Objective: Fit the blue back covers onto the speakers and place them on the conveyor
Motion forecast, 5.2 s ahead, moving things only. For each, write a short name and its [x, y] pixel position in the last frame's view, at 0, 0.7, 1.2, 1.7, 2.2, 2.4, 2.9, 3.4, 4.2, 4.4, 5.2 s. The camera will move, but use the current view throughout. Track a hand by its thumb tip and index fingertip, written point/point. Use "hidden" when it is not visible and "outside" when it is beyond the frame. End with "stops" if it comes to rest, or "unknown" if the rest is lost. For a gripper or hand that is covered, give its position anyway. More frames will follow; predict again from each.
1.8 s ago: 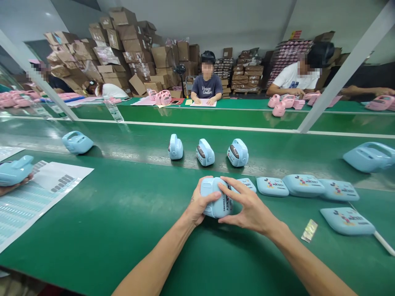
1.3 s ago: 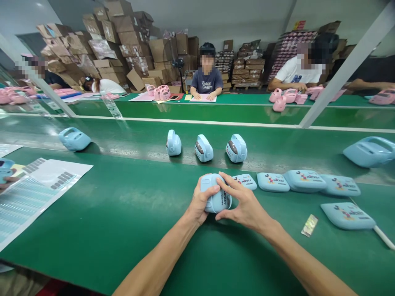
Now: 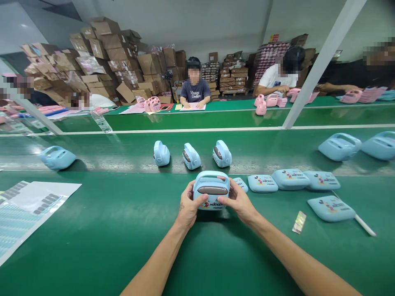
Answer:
blue toy speaker with handle: [211, 191] [250, 150] [242, 153] stops
blue toy speaker with handle: [339, 148] [339, 148] [332, 139] [340, 135] [262, 201] [225, 201] [196, 188] [204, 196] [208, 199] [208, 200] [209, 202]
blue Mickey back cover: [241, 185] [241, 185] [241, 185] [241, 185] [241, 185] [241, 185] [231, 180] [215, 193] [218, 196] [218, 198] [214, 202]
left hand: [209, 195]/[203, 182] [211, 192]/[208, 184] [214, 195]/[210, 193] unknown
right hand: [217, 199]/[218, 179] [247, 155]/[259, 146] [323, 130]/[330, 125] [337, 127]/[338, 124] [235, 180]/[231, 173] [218, 174]/[213, 169] [228, 184]/[222, 172] [212, 198]/[213, 180] [215, 219]/[210, 183] [215, 222]/[209, 183] [212, 225]/[206, 187]

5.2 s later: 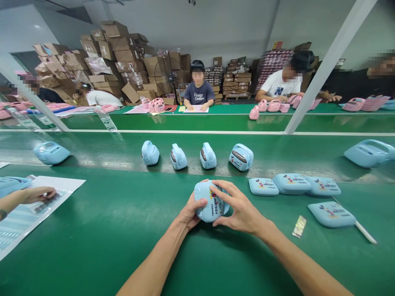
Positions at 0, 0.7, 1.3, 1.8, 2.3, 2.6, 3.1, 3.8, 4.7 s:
blue toy speaker with handle: [211, 201] [213, 203] [212, 203] [211, 203] [211, 198] [214, 197] [217, 201] [210, 192] [216, 194]
blue Mickey back cover: [215, 202] [218, 205] [221, 204] [220, 204] [212, 204] [214, 210] [217, 215] [212, 206] [220, 206]
left hand: [207, 200]/[208, 182] [209, 199]/[211, 184] [216, 198]/[211, 186] [214, 196]/[210, 187] [207, 202]/[205, 179] [217, 206]/[208, 182] [220, 205]/[211, 187] [213, 203]/[206, 184] [222, 206]/[211, 186]
right hand: [212, 226]/[208, 188] [214, 234]/[207, 189] [218, 227]/[211, 190] [213, 230]/[210, 188] [222, 192]/[220, 176] [216, 204]/[221, 184] [218, 198]/[225, 188] [219, 203]/[218, 177] [237, 183]/[219, 180]

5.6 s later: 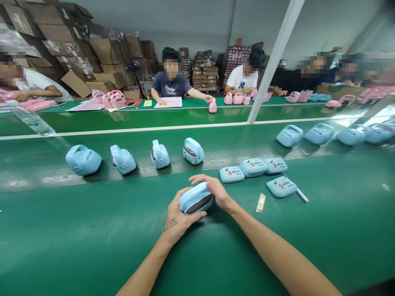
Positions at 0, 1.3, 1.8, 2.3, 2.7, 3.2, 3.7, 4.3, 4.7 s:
blue toy speaker with handle: [196, 200] [204, 152] stops
blue toy speaker with handle: [289, 136] [281, 135] [288, 133] [229, 207] [212, 206] [193, 191] stops
blue Mickey back cover: [281, 186] [281, 186] [281, 186] [281, 186] [281, 186] [275, 182] [277, 175] [273, 175] [290, 173]
right hand: [203, 184]/[192, 189] [284, 127]/[288, 126] [287, 123]/[289, 120] [217, 190]/[211, 181] [248, 185]/[234, 171] [287, 192]/[267, 179] [282, 186]/[265, 169] [276, 186]/[264, 168] [291, 171]/[285, 167]

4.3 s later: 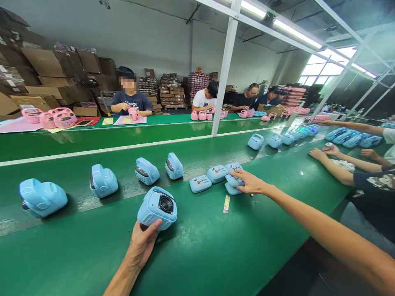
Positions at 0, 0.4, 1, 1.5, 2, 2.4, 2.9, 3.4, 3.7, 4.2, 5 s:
blue toy speaker with handle: [157, 210] [158, 210] [155, 213] [153, 220] [154, 226] [156, 228] [152, 225] [157, 223] [154, 225] [151, 229] [152, 229]
blue Mickey back cover: [235, 180] [246, 176] [196, 193] [159, 215] [160, 223] [151, 230] [142, 229] [150, 225] [158, 225] [158, 227] [161, 226]
left hand: [162, 217]/[158, 202] [162, 217]/[157, 204] [155, 222]/[155, 208] [144, 224]/[149, 204] [152, 231]/[150, 208] [140, 232]/[151, 207] [129, 228]/[155, 210] [139, 220]/[157, 209] [152, 222]/[148, 208] [156, 232]/[146, 209] [159, 228]/[147, 210]
right hand: [238, 189]/[228, 176] [246, 174]/[242, 172] [193, 196]/[190, 181] [161, 247]/[153, 199] [166, 248]/[151, 206] [157, 260]/[152, 198] [164, 235]/[156, 194] [168, 232]/[159, 197] [161, 255]/[149, 208] [160, 259]/[150, 214] [163, 254]/[150, 214]

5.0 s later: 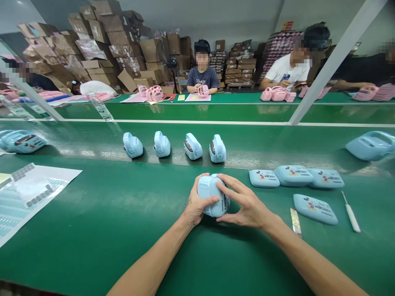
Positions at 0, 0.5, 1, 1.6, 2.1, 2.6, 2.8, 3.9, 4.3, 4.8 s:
blue toy speaker with handle: [213, 196] [214, 196] [213, 196] [211, 195] [218, 197] [218, 197] [218, 196] [218, 194] [211, 184] [212, 185]
blue Mickey back cover: [222, 197] [223, 198] [222, 198] [221, 197] [219, 195] [218, 195] [222, 199] [216, 206] [207, 193] [208, 194]
left hand: [221, 199]/[209, 177] [221, 194]/[209, 177] [221, 192]/[209, 178] [219, 188]/[207, 177] [214, 183]/[218, 183] [216, 185]/[219, 184] [223, 200]/[215, 180] [222, 199]/[212, 179] [198, 177]/[203, 177] [201, 179]/[203, 179]
right hand: [218, 220]/[215, 183] [219, 220]/[213, 182] [218, 221]/[214, 182] [214, 223]/[212, 179] [224, 196]/[216, 175] [218, 210]/[215, 173] [218, 219]/[216, 174] [223, 198]/[218, 176] [216, 205]/[218, 170] [217, 198]/[216, 175]

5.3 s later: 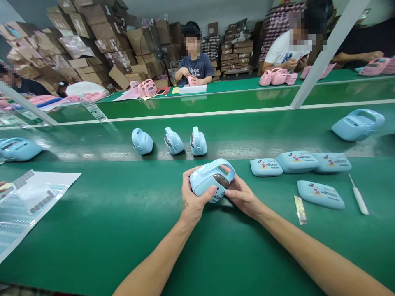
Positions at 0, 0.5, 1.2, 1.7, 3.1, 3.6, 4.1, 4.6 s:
blue toy speaker with handle: [212, 181] [220, 184] [218, 183] [214, 172] [214, 185] [214, 189] [213, 191] [224, 195]
blue Mickey back cover: [215, 192] hidden hidden hidden [214, 197] [216, 201] [214, 205] [227, 212]
left hand: [215, 187]/[199, 171] [227, 195]/[213, 174] [224, 193]/[211, 173] [224, 173]/[204, 165] [198, 170]/[208, 174] [192, 170]/[207, 176] [192, 175]/[209, 178] [228, 207]/[211, 176]
right hand: [226, 190]/[216, 167] [224, 188]/[224, 171] [225, 186]/[225, 170] [230, 175]/[227, 171] [221, 194]/[222, 172] [220, 199]/[220, 175] [226, 176]/[217, 182] [250, 169]/[228, 180]

